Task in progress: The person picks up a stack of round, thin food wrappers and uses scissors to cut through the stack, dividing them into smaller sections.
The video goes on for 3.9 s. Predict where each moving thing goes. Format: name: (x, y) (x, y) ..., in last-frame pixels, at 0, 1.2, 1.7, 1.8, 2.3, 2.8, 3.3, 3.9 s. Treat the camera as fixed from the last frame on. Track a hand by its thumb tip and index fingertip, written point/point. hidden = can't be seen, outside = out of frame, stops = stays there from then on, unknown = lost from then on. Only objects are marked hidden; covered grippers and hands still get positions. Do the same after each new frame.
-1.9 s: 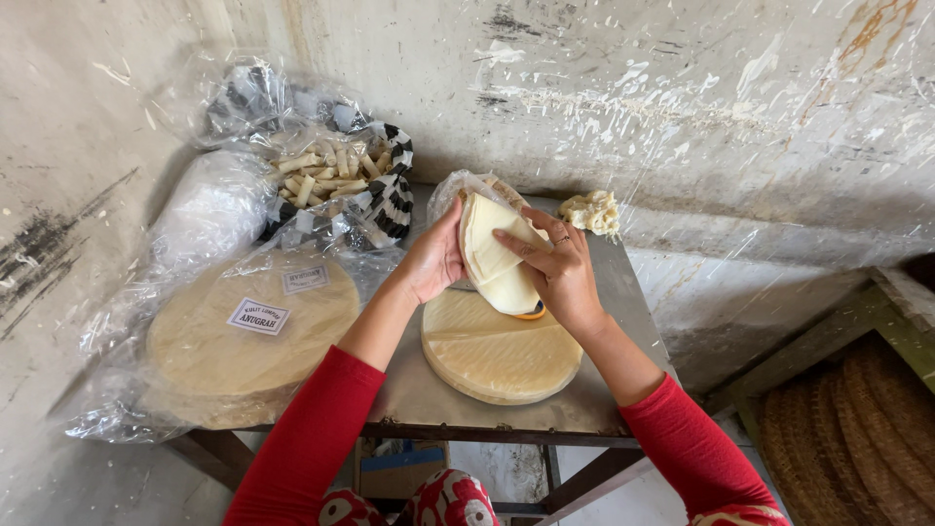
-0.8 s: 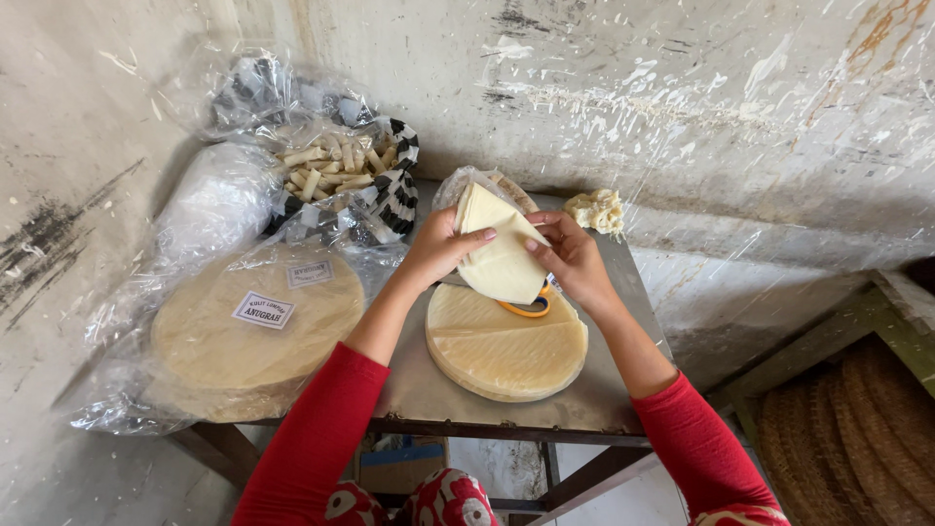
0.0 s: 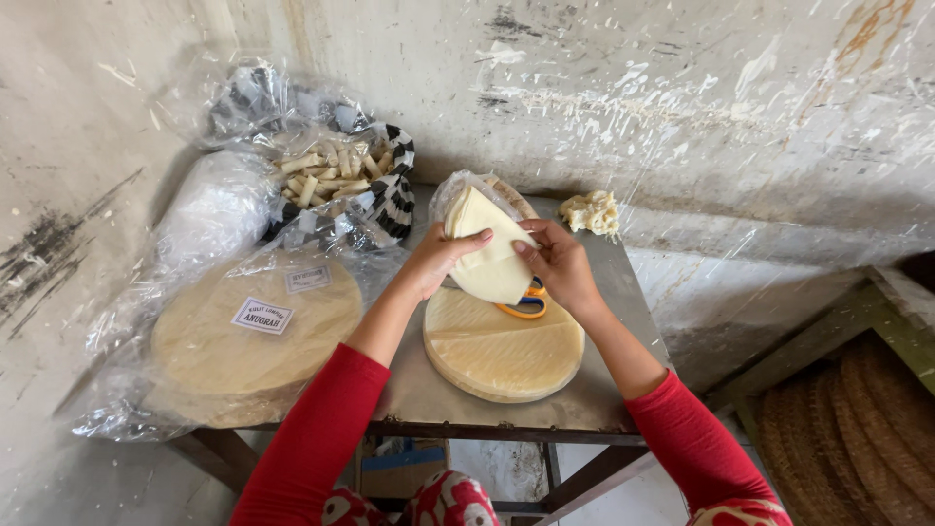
orange-handled scissors: (520, 305) (491, 291) (500, 286) (513, 269) (514, 253) (521, 243) (519, 237) (513, 240)
folded stack of thin wrappers: (489, 248) (421, 191) (384, 167) (356, 147) (463, 92) (481, 129) (486, 134) (494, 145)
left hand: (489, 236)/(492, 230) (386, 176)/(401, 167) (352, 162)/(368, 150) (320, 146)/(336, 126) (416, 97)/(430, 77) (451, 132)/(452, 114) (448, 135)/(463, 121) (454, 148)/(472, 135)
right hand: (519, 244)/(521, 227) (513, 311)/(512, 282) (526, 300)/(521, 283) (529, 286)/(526, 263) (498, 293)/(480, 269) (507, 293)/(485, 270) (502, 286)/(500, 279) (493, 278)/(500, 278)

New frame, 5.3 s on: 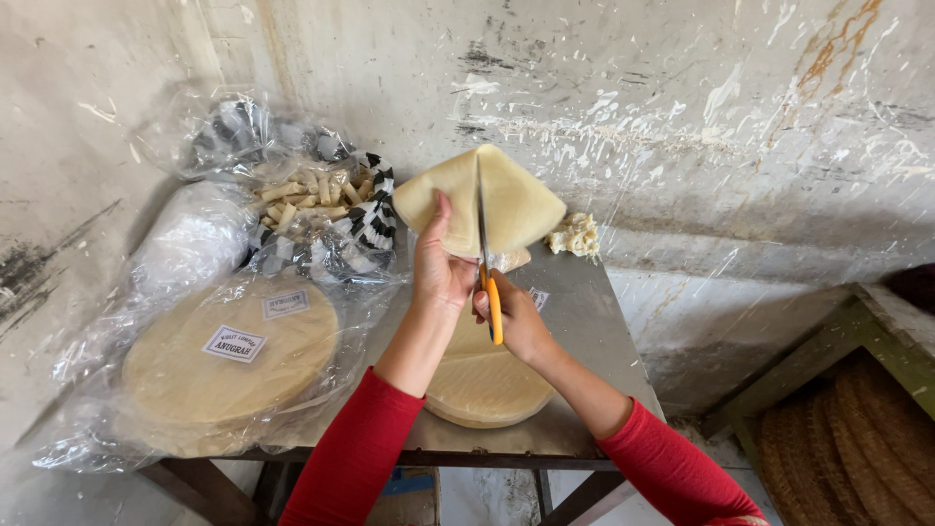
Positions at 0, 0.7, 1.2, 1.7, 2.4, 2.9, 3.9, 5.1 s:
orange-handled scissors: (486, 263) (487, 267) (490, 266) (489, 268) (490, 266) (499, 286) (506, 280) (475, 297)
folded stack of thin wrappers: (476, 202) (473, 219) (473, 215) (475, 217) (477, 216) (500, 251) (467, 233) (390, 223)
left hand: (436, 197)/(455, 189) (448, 210)/(456, 201) (446, 212)/(455, 209) (454, 212)/(464, 211) (464, 214)/(470, 211) (493, 242)/(495, 243) (470, 231)/(470, 232) (386, 224)/(388, 228)
right hand: (474, 293)/(478, 294) (477, 292)/(473, 290) (488, 287)/(478, 309) (483, 287)/(473, 307) (487, 286)/(475, 309) (504, 288)/(474, 314) (522, 276)/(477, 312) (515, 304)/(476, 356)

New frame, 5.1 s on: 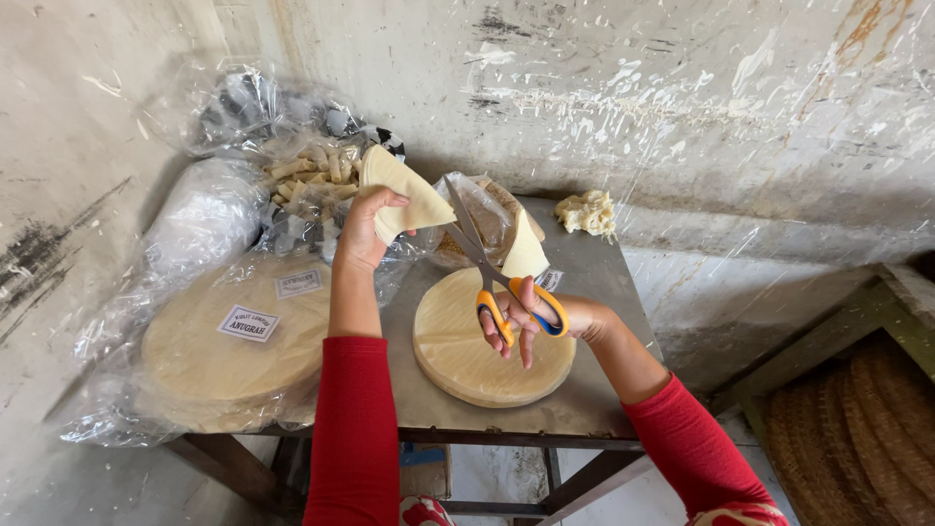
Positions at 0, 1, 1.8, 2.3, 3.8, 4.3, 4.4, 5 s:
orange-handled scissors: (492, 275) (491, 269) (494, 269) (487, 269) (489, 263) (500, 270) (499, 271) (519, 255)
folded stack of thin wrappers: (402, 197) (399, 199) (418, 206) (440, 218) (448, 226) (466, 220) stops
left hand: (397, 197)/(399, 203) (396, 204)/(404, 194) (413, 211)/(420, 207) (441, 228)/(447, 212) (450, 236)/(446, 217) (458, 232)/(460, 182) (462, 234)/(457, 161) (459, 226)/(458, 217)
right hand: (535, 282)/(492, 334) (515, 282)/(520, 314) (514, 282)/(510, 312) (525, 289)/(495, 318) (510, 279)/(512, 308) (505, 288)/(509, 298) (504, 289)/(510, 296) (513, 275)/(520, 276)

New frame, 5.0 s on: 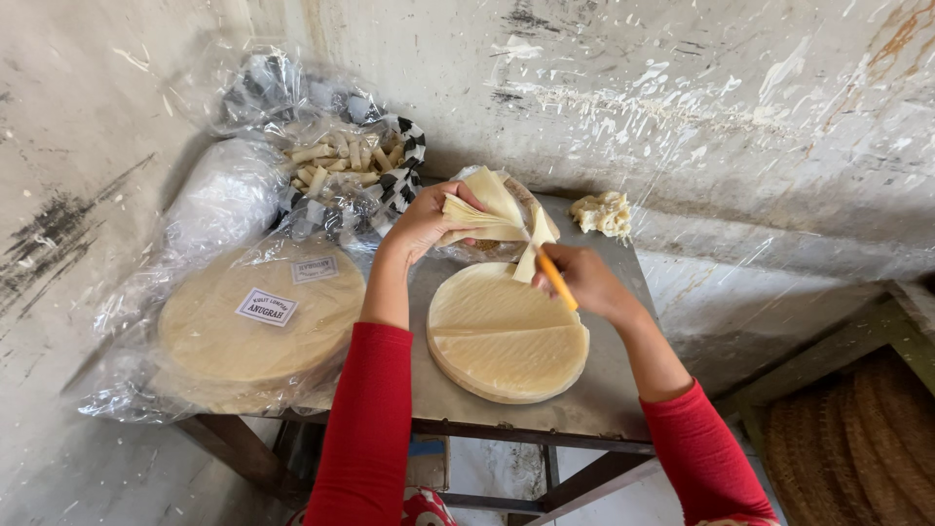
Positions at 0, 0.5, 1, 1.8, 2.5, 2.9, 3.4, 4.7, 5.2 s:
orange-handled scissors: (538, 253) (583, 215) (563, 218) (619, 211) (639, 193) (617, 233) (601, 213) (607, 220) (595, 218)
folded stack of thin wrappers: (485, 209) (504, 218) (534, 223) (600, 220) (591, 208) (597, 210) (587, 227) (686, 285) (686, 285)
folded stack of thin wrappers: (510, 359) (510, 359) (510, 359) (510, 359) (510, 359) (510, 359) (510, 359) (527, 357) (529, 358)
wedge of thin wrappers: (535, 245) (541, 251) (542, 253) (617, 290) (617, 290) (617, 290) (617, 290) hidden hidden
left hand: (479, 221)/(478, 212) (491, 224)/(493, 214) (487, 225)/(496, 216) (536, 229)/(544, 231) (550, 219)/(559, 203) (541, 217)/(529, 170) (546, 227)/(534, 193) (523, 356)/(522, 324) (524, 356)/(529, 333)
right hand: (531, 272)/(537, 273) (558, 238)/(576, 236) (546, 249)/(570, 239) (601, 226)/(615, 238) (600, 227)/(611, 216) (621, 265)/(627, 255) (585, 229)/(580, 219) (612, 244)/(627, 222) (605, 240)/(623, 219)

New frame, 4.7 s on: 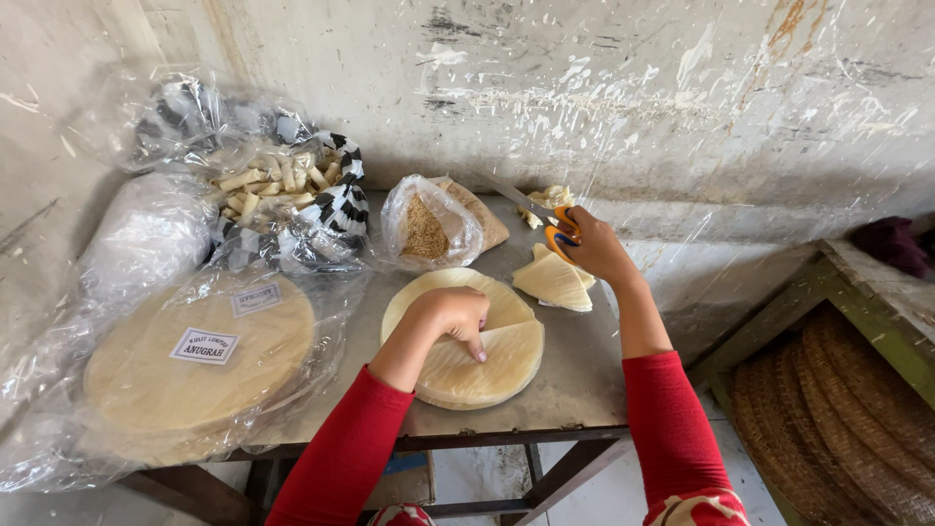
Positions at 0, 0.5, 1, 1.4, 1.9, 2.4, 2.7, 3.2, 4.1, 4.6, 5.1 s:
orange-handled scissors: (544, 216) (530, 216) (537, 205) (543, 200) (539, 199) (518, 213) (549, 198) (548, 202) (475, 254) (527, 211) (539, 203)
folded stack of thin wrappers: (479, 362) (480, 362) (483, 279) (490, 262) (474, 248) (468, 241) (483, 259) (475, 260) (446, 251) (476, 266) (478, 260)
left hand: (477, 361)/(475, 329) (478, 362)/(482, 338) (490, 257)/(485, 246) (483, 226)/(475, 220) (463, 220)/(446, 206) (456, 220)/(437, 204) (491, 241)/(482, 215) (479, 252)/(472, 249) (436, 219)/(441, 220) (480, 235)/(476, 224) (477, 216)/(479, 232)
right hand: (550, 239)/(563, 216) (543, 236)/(557, 214) (533, 217)/(517, 235) (527, 216)/(513, 220) (526, 212)/(514, 224) (502, 229)/(495, 237) (524, 219)/(521, 217) (512, 237)/(530, 222) (483, 275)/(492, 243) (501, 234)/(521, 223) (510, 226)/(534, 221)

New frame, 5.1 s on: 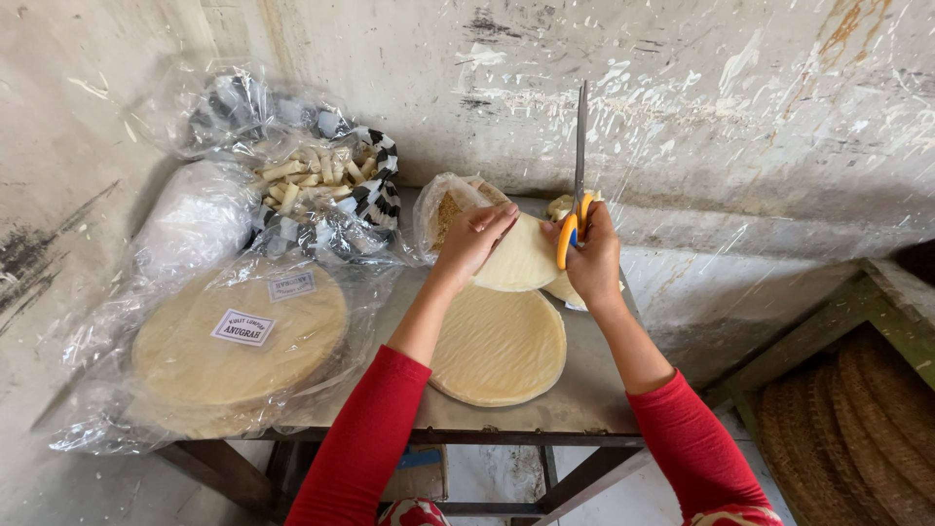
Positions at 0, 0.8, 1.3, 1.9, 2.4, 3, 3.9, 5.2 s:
orange-handled scissors: (577, 202) (558, 214) (508, 274) (516, 268) (517, 264) (513, 263) (505, 266) (500, 273)
folded stack of thin wrappers: (519, 256) (499, 236) (403, 201) (439, 221) (439, 217) (442, 222) (440, 230) (440, 240)
left hand: (514, 212)/(514, 229) (503, 223)/(493, 213) (381, 179)/(383, 167) (436, 207)/(435, 196) (435, 203)/(434, 192) (439, 210)/(438, 194) (441, 216)/(444, 200) (446, 226)/(445, 219)
right hand: (546, 224)/(571, 220) (534, 241)/(558, 224) (538, 286)/(510, 317) (542, 271)/(527, 311) (541, 273)/(536, 303) (539, 274)/(534, 303) (529, 278)/(529, 306) (520, 286)/(520, 314)

